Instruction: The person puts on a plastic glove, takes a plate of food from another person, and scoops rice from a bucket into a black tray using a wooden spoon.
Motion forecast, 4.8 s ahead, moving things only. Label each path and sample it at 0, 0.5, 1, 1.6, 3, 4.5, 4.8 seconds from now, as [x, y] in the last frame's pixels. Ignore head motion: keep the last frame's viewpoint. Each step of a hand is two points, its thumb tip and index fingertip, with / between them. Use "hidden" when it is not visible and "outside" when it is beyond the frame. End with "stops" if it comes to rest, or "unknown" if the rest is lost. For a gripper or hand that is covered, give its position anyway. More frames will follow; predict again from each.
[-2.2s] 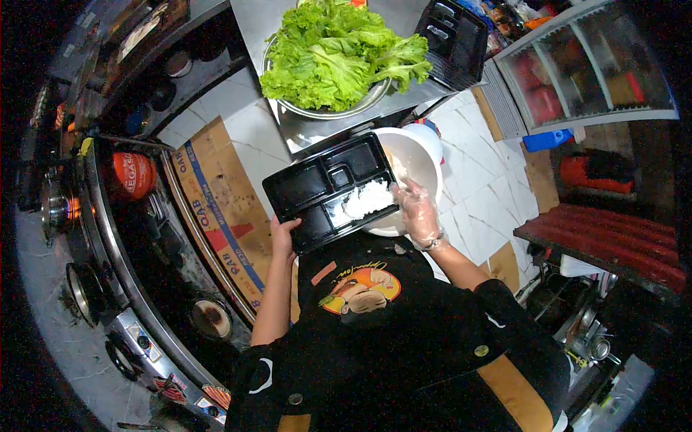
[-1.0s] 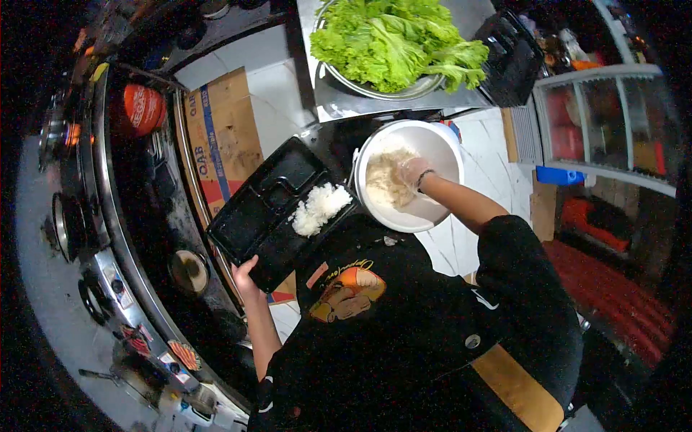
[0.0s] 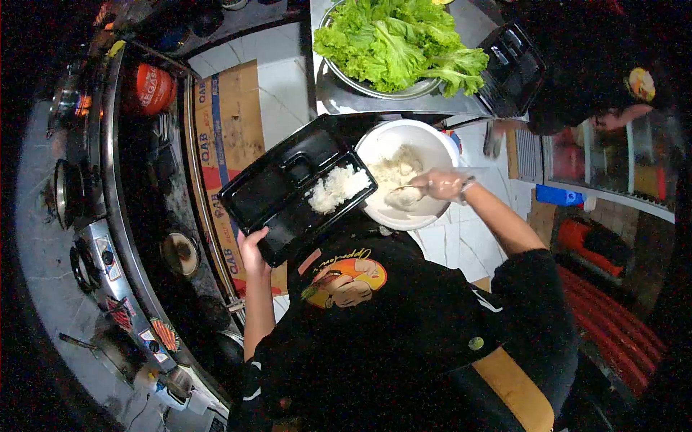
black compartment tray: [297, 189] [346, 174] [350, 183] [346, 175] [356, 173] stops
wooden spoon: [407, 192] [390, 175] [391, 196] [380, 195] [403, 188] [400, 184] [409, 184]
left hand: [267, 227]/[255, 208] [308, 195]/[305, 177] [309, 196]/[308, 178] [305, 189]/[307, 175] [315, 190]/[316, 178] [316, 185]/[315, 171] [315, 185]/[315, 172]
right hand: [423, 187]/[413, 182] [418, 182]/[395, 164] [411, 202]/[386, 188] [413, 210]/[390, 188] [430, 211]/[415, 185] [426, 203]/[416, 175] [435, 207]/[419, 180]

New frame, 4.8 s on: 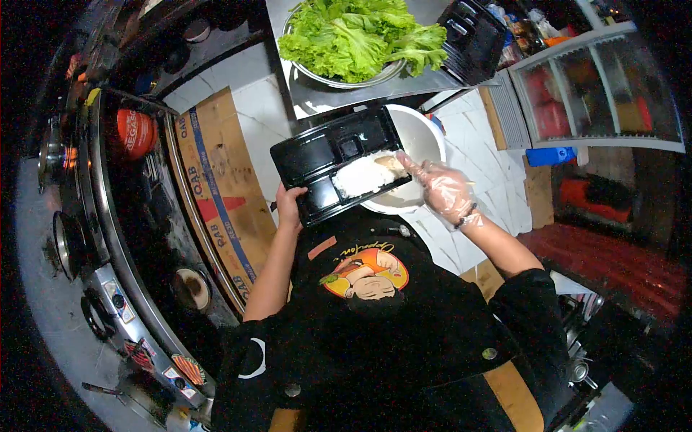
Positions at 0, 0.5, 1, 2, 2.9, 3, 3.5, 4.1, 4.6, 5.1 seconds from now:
black compartment tray: [339, 164] [340, 163] [342, 161] [330, 178] [343, 171] [344, 170] [343, 167] [353, 164] [348, 167] [354, 168]
wooden spoon: [393, 164] [370, 183] [390, 171] hidden hidden hidden hidden hidden hidden hidden
left hand: [303, 187]/[301, 175] [304, 185]/[302, 173] [306, 184]/[303, 171] [291, 208]/[291, 203] unknown
right hand: [424, 182]/[402, 158] [398, 183]/[374, 169] [422, 178]/[399, 161] [372, 149]/[363, 143] [387, 180]/[377, 172] [387, 180]/[377, 172] [393, 193]/[385, 185] [384, 200]/[372, 194] [428, 161]/[428, 154] [415, 179]/[423, 143]

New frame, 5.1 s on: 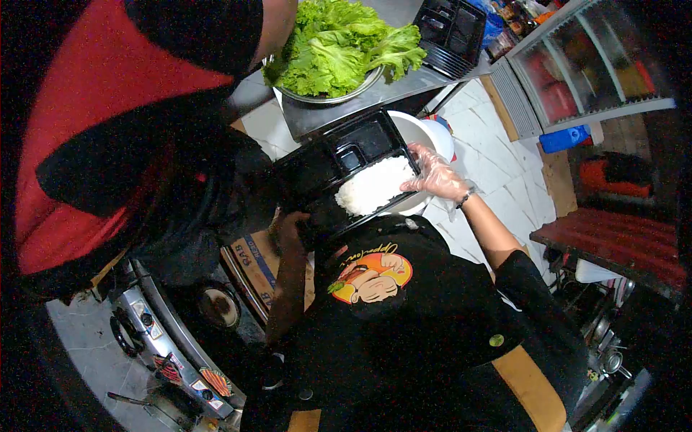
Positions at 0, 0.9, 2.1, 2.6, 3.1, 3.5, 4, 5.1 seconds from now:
black compartment tray: [346, 178] [351, 170] [433, 35] outside [282, 6] [291, 0] stops
black compartment tray: [450, 32] [450, 32] [450, 32] [450, 32] [450, 32] [450, 32] [460, 14] [261, 298]
wooden spoon: hidden hidden [398, 150] [372, 144] [370, 158] [365, 168] [365, 168] [373, 165]
left hand: [297, 212]/[306, 213] [309, 211]/[311, 207] [370, 37]/[373, 40] outside [255, 8]/[256, 11] [249, 14]/[242, 6] [291, 104]/[281, 89] [252, 307]/[252, 306]
right hand: [405, 181]/[410, 144] [408, 168]/[416, 134] [503, 113]/[498, 120] [386, 175]/[386, 162] [382, 174]/[384, 169] [473, 48]/[481, 50] [489, 29]/[492, 36] [384, 166]/[387, 160]

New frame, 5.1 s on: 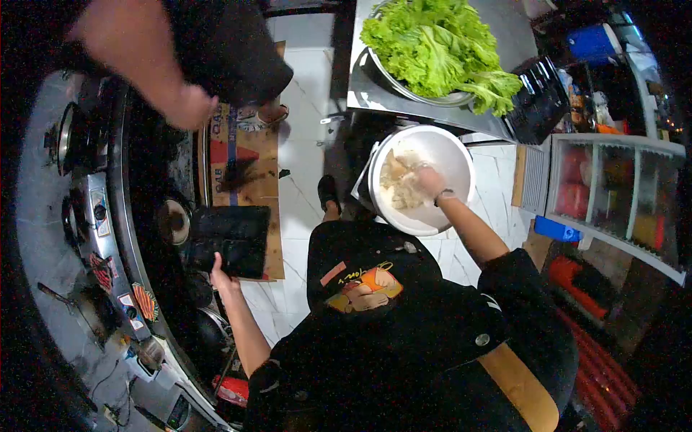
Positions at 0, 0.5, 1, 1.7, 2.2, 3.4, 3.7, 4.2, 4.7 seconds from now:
black compartment tray: [229, 242] [160, 221] [157, 210] [293, 210] [399, 217] [285, 232] [298, 217] [306, 209] [316, 198]
wooden spoon: [402, 170] [408, 177] [421, 184] [432, 170] [459, 181] [400, 170] [390, 169] hidden hidden
left hand: [218, 249]/[217, 248] [172, 232]/[156, 242] [170, 224]/[153, 224] [265, 203]/[266, 172] [389, 177]/[390, 143] [232, 258]/[233, 256] [246, 244]/[249, 241] [250, 233]/[253, 228] [253, 211]/[261, 205]
right hand: [412, 176]/[416, 172] [401, 167]/[398, 170] [425, 193]/[428, 195] [435, 187]/[442, 186] [442, 205]/[439, 206] [397, 174]/[401, 173] [398, 185]/[400, 183] [392, 193]/[395, 189] [426, 199]/[424, 196]

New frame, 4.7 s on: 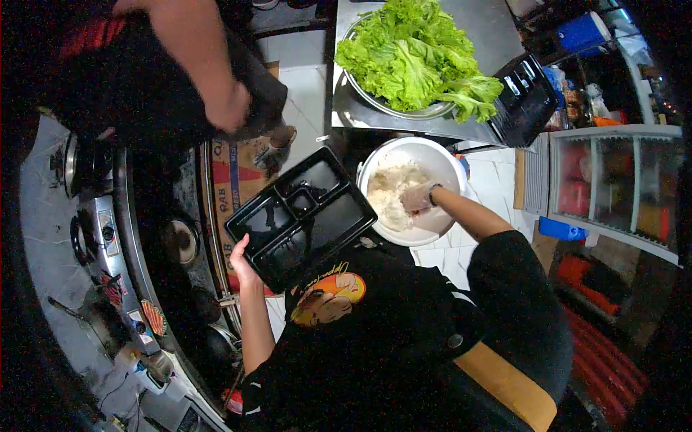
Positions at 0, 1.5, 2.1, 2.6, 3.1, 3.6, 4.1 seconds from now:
black compartment tray: [302, 218] [356, 199] [358, 201] [361, 197] stops
wooden spoon: hidden [405, 221] [409, 214] [412, 228] [420, 182] [406, 206] [432, 218]
left hand: [245, 232]/[253, 226] [310, 186]/[315, 183] [311, 189]/[315, 185] [313, 187]/[318, 186] stops
right hand: [417, 211]/[415, 208] [424, 223]/[424, 216] [429, 220]/[428, 213] [427, 234]/[426, 222] [437, 192]/[434, 181] [422, 207]/[423, 204] [445, 225]/[445, 218]

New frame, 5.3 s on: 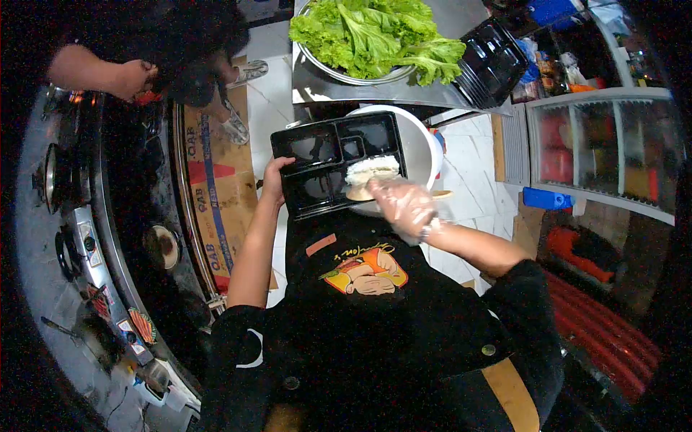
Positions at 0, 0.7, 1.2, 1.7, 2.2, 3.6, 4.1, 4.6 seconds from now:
black compartment tray: [338, 165] [338, 168] [341, 165] [342, 164] [328, 148] [241, 235] [250, 189] [330, 154]
wooden spoon: [365, 193] [388, 160] [397, 171] [397, 195] [433, 167] hidden hidden [372, 155]
left hand: [291, 155]/[296, 155] [292, 156]/[295, 153] [293, 152]/[296, 147] [294, 152]/[298, 147] [278, 152]/[286, 149] [212, 276]/[218, 264] [211, 222]/[214, 219] [277, 151]/[283, 149]
right hand: [389, 190]/[387, 186] [403, 164]/[405, 156] [414, 178]/[411, 167] [413, 196]/[406, 185] [440, 184]/[440, 166] [362, 173]/[362, 170] [387, 185]/[386, 182] [392, 159]/[388, 146]

